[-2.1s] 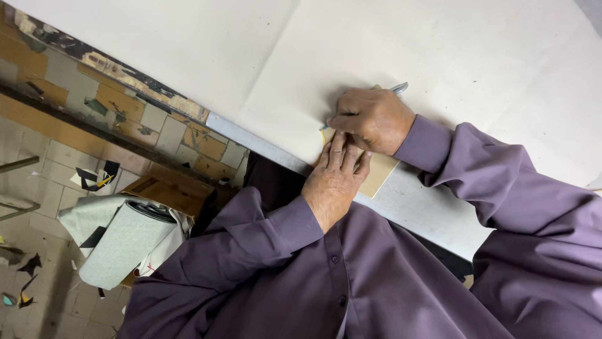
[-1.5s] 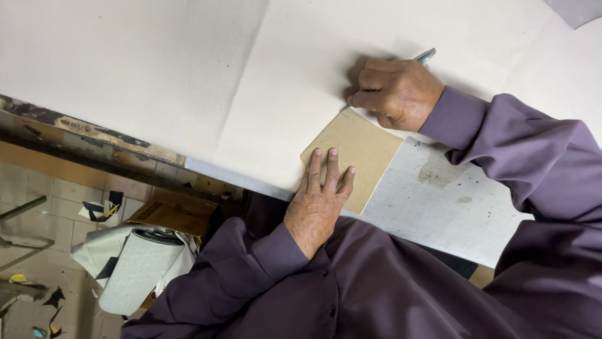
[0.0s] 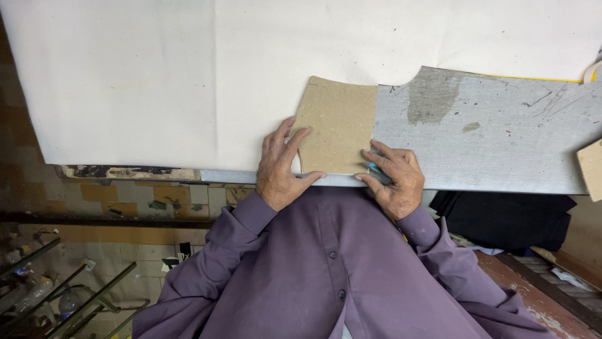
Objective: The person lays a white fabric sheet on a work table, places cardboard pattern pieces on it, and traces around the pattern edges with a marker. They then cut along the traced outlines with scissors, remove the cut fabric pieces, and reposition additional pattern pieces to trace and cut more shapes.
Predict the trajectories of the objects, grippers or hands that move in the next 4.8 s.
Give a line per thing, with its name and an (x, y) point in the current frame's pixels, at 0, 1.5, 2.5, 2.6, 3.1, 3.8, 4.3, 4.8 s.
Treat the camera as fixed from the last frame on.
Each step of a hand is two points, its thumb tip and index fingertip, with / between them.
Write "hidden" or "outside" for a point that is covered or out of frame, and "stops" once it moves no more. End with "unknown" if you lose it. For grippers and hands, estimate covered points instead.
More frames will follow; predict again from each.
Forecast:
blue utility knife: (375, 169) (372, 172) (368, 173) (368, 174) (367, 173) (370, 176) (349, 127) (328, 78)
left hand: (323, 178)/(307, 126) (316, 175)/(302, 129) (315, 177)/(303, 134) (315, 177)/(303, 135) (315, 177)/(304, 136) (315, 162)/(306, 137) (344, 166)/(327, 107) (350, 164)/(327, 106)
right hand: (355, 179)/(365, 151) (354, 174)/(363, 150) (351, 179)/(361, 157) (352, 179)/(361, 157) (351, 178)/(361, 156) (353, 179)/(360, 156) (349, 93)/(337, 79) (348, 88)/(339, 81)

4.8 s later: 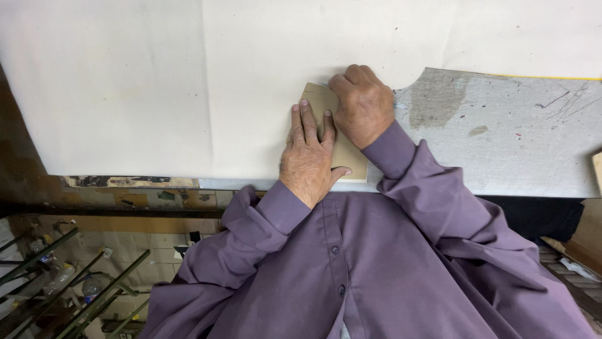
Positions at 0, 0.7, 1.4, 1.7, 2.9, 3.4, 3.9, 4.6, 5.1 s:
small cardboard pattern piece: (337, 135) (340, 132) (237, 65) (237, 62) (340, 13) (282, 40) (235, 70) (532, 93) outside
blue utility knife: (327, 84) (369, 167) (370, 119) (367, 150) hidden outside (255, 23) (578, 127) outside
small white fabric panel: hidden hidden (321, 137) (326, 137) hidden hidden hidden outside outside
left hand: (351, 172)/(327, 113) (338, 149)/(304, 94) (299, 95)/(308, 76) (296, 85)/(312, 70) (579, 313)/outside unknown
right hand: (348, 94)/(339, 88) (360, 165)/(364, 134) (340, 145)/(367, 114) (339, 163)/(363, 136) unknown

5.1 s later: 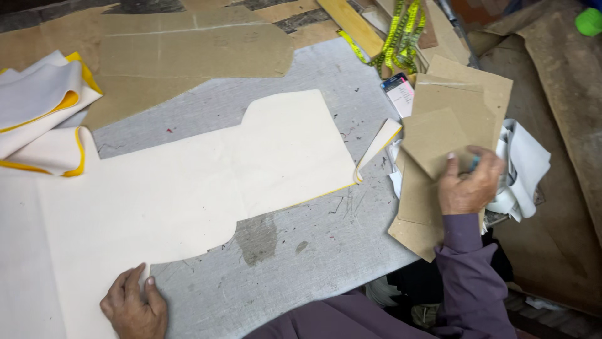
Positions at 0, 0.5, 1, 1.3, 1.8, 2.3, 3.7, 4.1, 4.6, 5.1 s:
blue utility knife: (474, 164) (385, 138) stops
large white fabric sheet: (122, 207) (103, 226) (98, 235) (91, 245) (106, 259) (74, 254) stops
long cardboard sleeve pattern: (196, 44) (196, 44) (196, 44) (196, 44) (196, 44) (196, 44) (208, 225) (221, 211) (223, 216) (234, 210)
left hand: (149, 281)/(141, 270) outside outside outside outside (188, 252)/(144, 227) (144, 265)/(102, 253) (136, 244)/(109, 224) (144, 256)/(120, 224) (158, 256)/(140, 227)
right hand: (447, 158)/(463, 151) (335, 157)/(355, 130) (332, 152)/(341, 145) (344, 154)/(349, 149) (346, 176)/(355, 175) (281, 100)/(303, 74) (317, 207)/(325, 185) (321, 200)/(323, 183) (320, 221)/(321, 188) (331, 214)/(334, 186)

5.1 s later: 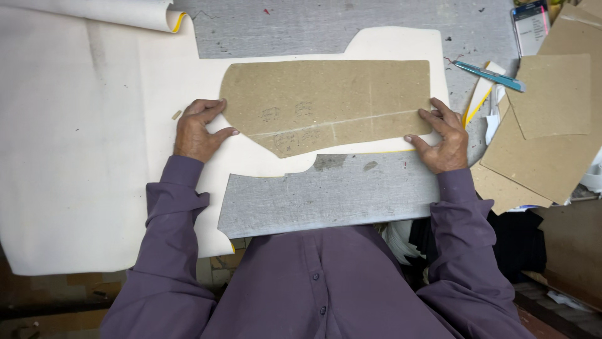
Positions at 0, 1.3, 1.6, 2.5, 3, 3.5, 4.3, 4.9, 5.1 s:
blue utility knife: (489, 76) (489, 76) (489, 76) (489, 76) (489, 76) (489, 76) (494, 76) (455, 99) (436, 126)
long cardboard sleeve pattern: (325, 104) (326, 104) (327, 101) (333, 97) stops
right hand: (407, 141)/(421, 112) (410, 139)/(423, 114) (408, 140)/(425, 114) (424, 115)/(450, 90) (424, 114)/(450, 94) (413, 129)/(428, 100) (466, 63)/(478, 43) (432, 103)/(449, 90) (405, 136)/(427, 107)

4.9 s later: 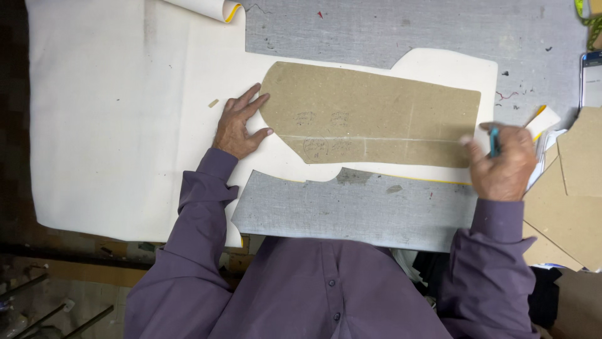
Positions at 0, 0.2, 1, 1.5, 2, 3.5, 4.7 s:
blue utility knife: (494, 141) (468, 164) (468, 165) (468, 164) (408, 138) (469, 93) outside
left hand: (271, 134)/(267, 94) (271, 133)/(265, 94) (270, 130)/(267, 88) (268, 129)/(269, 95) (329, 143)/(295, 87) (341, 150)/(304, 84) (327, 144)/(305, 83)
right hand: (469, 141)/(490, 132) (433, 168)/(462, 143) (436, 165)/(462, 147) (436, 168)/(462, 145) (419, 141)/(414, 122) (480, 94)/(469, 87) outside

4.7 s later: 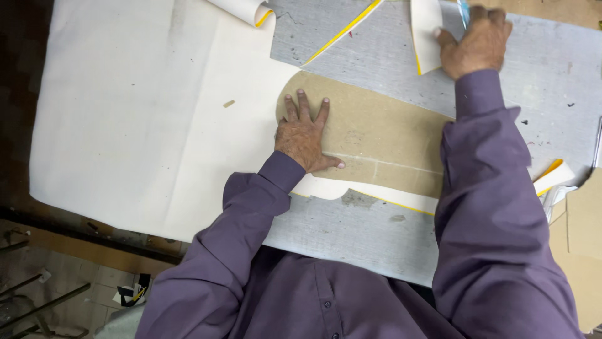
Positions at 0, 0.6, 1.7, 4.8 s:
blue utility knife: (464, 13) (266, 120) (256, 129) (339, 202)
wide white fabric offcut: (427, 36) (376, 45) (376, 45) hidden
thin white and yellow fabric strip: (346, 30) (334, 22) hidden hidden
left hand: (334, 164)/(322, 100) (300, 87)/(321, 92) (310, 93)/(325, 94) (312, 122)/(307, 88)
right hand: (430, 32)/(460, 14) (267, 104)/(278, 93) (255, 113)/(260, 100) (348, 207)/(338, 194)

